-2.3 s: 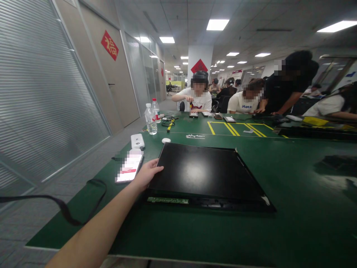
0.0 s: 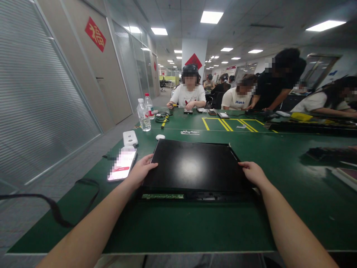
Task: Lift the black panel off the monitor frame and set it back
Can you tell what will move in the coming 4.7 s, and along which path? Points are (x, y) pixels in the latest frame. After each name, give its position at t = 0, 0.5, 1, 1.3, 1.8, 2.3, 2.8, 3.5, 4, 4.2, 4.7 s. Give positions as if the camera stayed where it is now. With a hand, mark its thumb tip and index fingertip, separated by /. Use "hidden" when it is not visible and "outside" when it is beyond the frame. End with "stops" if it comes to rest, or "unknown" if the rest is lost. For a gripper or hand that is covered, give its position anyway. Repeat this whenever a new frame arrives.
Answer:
left hand: (158, 165)/(158, 154) (158, 163)/(157, 155) (156, 167)/(157, 161) (156, 168)/(156, 162) (156, 168)/(155, 162) (157, 168)/(156, 162) (160, 181)/(162, 163) (155, 192)/(164, 169) (155, 191)/(164, 170) (155, 191)/(164, 170) (156, 190)/(162, 168)

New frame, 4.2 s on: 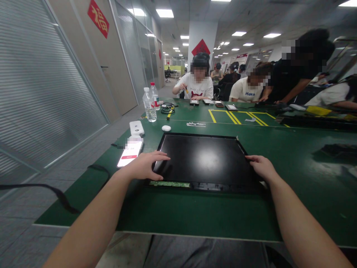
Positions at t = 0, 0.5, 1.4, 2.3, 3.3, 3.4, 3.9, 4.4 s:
left hand: (162, 179)/(170, 160) (163, 178)/(168, 158) (161, 178)/(169, 159) (157, 157)/(163, 153) (156, 159)/(163, 154) (157, 158)/(162, 153) (157, 156)/(159, 153) (157, 152)/(163, 149)

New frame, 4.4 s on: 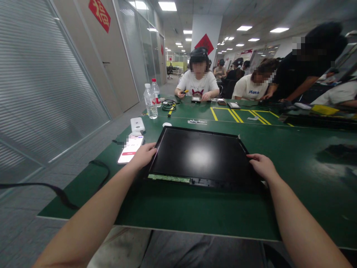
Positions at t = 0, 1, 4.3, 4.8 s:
black flat panel: (202, 153) (201, 151) (268, 136) hidden
left hand: (157, 149)/(163, 146) (163, 149)/(160, 140) (157, 153)/(160, 146) (157, 154)/(161, 149)
right hand: (251, 162)/(245, 157) (251, 162)/(245, 157) (290, 153)/(295, 148) unknown

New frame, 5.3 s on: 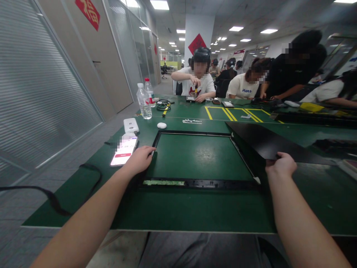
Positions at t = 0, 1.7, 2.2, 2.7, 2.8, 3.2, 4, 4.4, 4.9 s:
black flat panel: hidden (264, 139) (228, 135) (200, 142) (197, 143) (189, 144) (192, 148) (195, 150) (197, 152)
left hand: (152, 155)/(157, 151) (151, 156)/(157, 149) (146, 137)/(152, 136) (145, 141)/(149, 134) (144, 141)/(148, 134) (143, 140)/(147, 136) (153, 144)/(154, 134) (157, 148)/(158, 137) (161, 151)/(161, 142)

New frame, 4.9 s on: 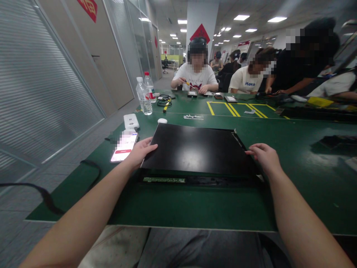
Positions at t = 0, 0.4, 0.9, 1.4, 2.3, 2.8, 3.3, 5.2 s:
left hand: (161, 147)/(161, 138) (160, 146)/(160, 137) (159, 146)/(159, 136) (160, 147)/(161, 136) (159, 148)/(162, 137) (159, 148)/(161, 136) (158, 144)/(156, 137) (158, 152)/(157, 147)

